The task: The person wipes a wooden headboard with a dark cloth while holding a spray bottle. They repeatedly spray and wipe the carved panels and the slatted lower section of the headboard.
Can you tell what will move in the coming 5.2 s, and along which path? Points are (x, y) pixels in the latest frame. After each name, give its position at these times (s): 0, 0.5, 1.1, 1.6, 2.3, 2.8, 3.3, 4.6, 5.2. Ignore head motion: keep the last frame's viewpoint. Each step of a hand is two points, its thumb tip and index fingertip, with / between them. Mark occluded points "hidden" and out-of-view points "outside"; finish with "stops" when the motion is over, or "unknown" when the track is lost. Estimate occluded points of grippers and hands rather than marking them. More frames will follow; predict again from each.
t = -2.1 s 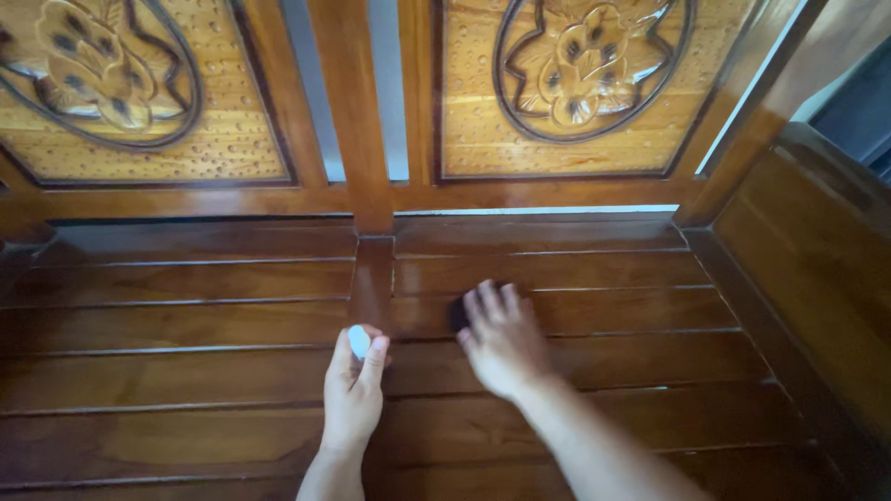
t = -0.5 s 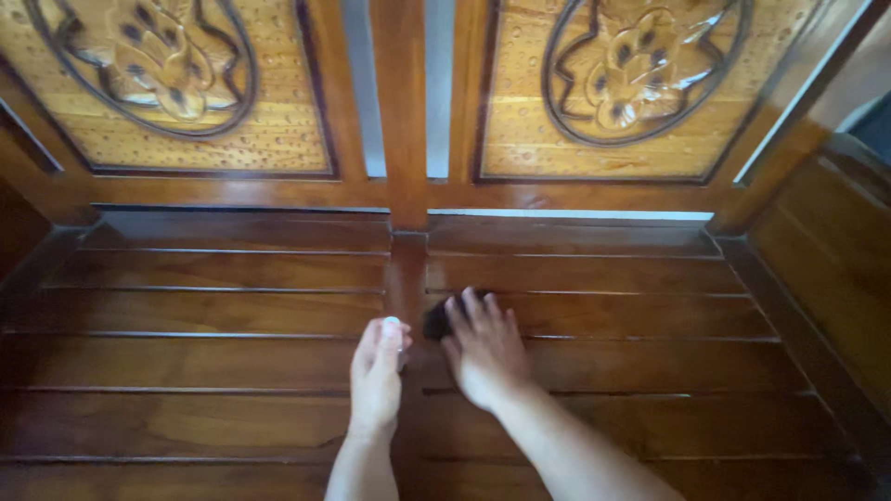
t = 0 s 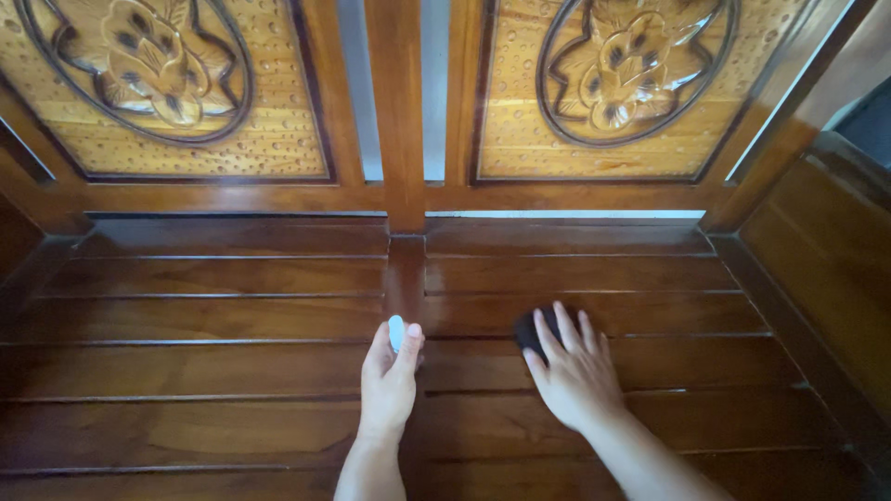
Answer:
dark cloth: (536, 333) (428, 390) (505, 309) (519, 415) (457, 390) (592, 306) (503, 406) (609, 292) (634, 403)
left hand: (415, 328)/(417, 336) (399, 323)/(402, 327) (399, 326)/(405, 326) (392, 329)/(399, 329) (393, 331)/(398, 331) (396, 327)/(403, 331) (396, 331)/(403, 335) (404, 332)/(409, 336) (408, 336)/(411, 341)
right hand: (524, 354)/(537, 311) (436, 431)/(434, 373) (497, 328)/(512, 291) (518, 458)/(517, 395) (466, 422)/(464, 375) (579, 325)/(596, 287) (503, 448)/(506, 383) (591, 306)/(616, 273) (629, 438)/(637, 377)

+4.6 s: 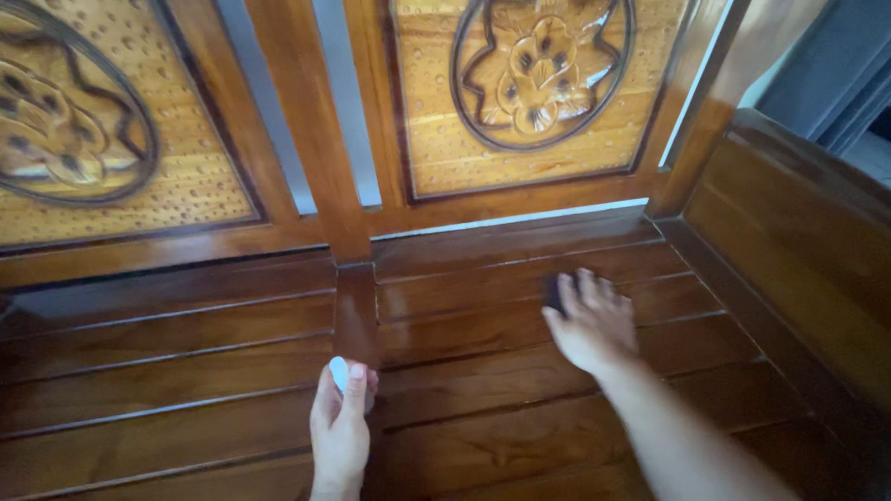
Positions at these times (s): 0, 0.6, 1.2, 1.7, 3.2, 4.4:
small clear spray bottle with white top: (341, 379) (345, 382) (349, 383) (352, 387) (370, 379) (371, 376)
dark cloth: (561, 295) (598, 404) (519, 392) (627, 271) (551, 376) (519, 303)
left hand: (356, 370)/(364, 373) (361, 373)/(366, 378) (365, 374)/(368, 376) (367, 380)/(369, 379) (394, 387)/(383, 367) (394, 385)/(382, 360)
right hand: (546, 311)/(566, 275) (598, 442)/(598, 378) (519, 430)/(522, 367) (610, 285)/(631, 256) (549, 408)/(548, 351) (515, 328)/(521, 288)

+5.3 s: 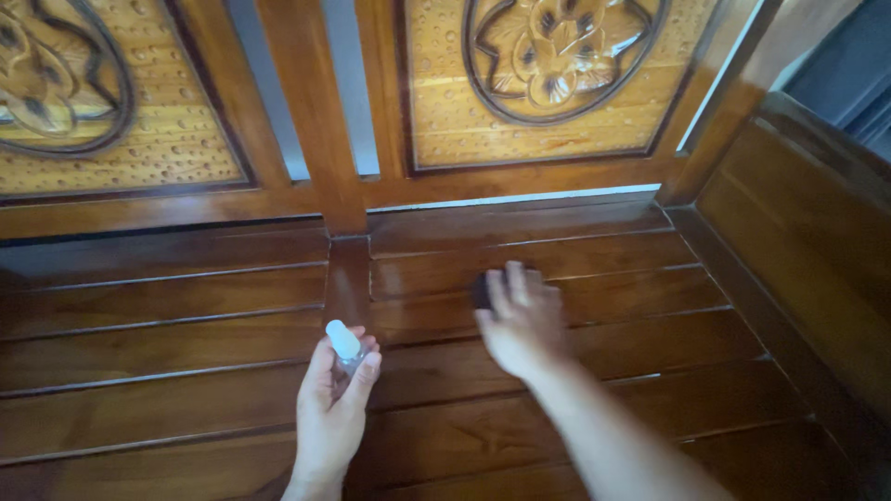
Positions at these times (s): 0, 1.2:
dark cloth: (489, 291) (379, 383)
right hand: (481, 317)/(497, 275) (377, 433)/(371, 369)

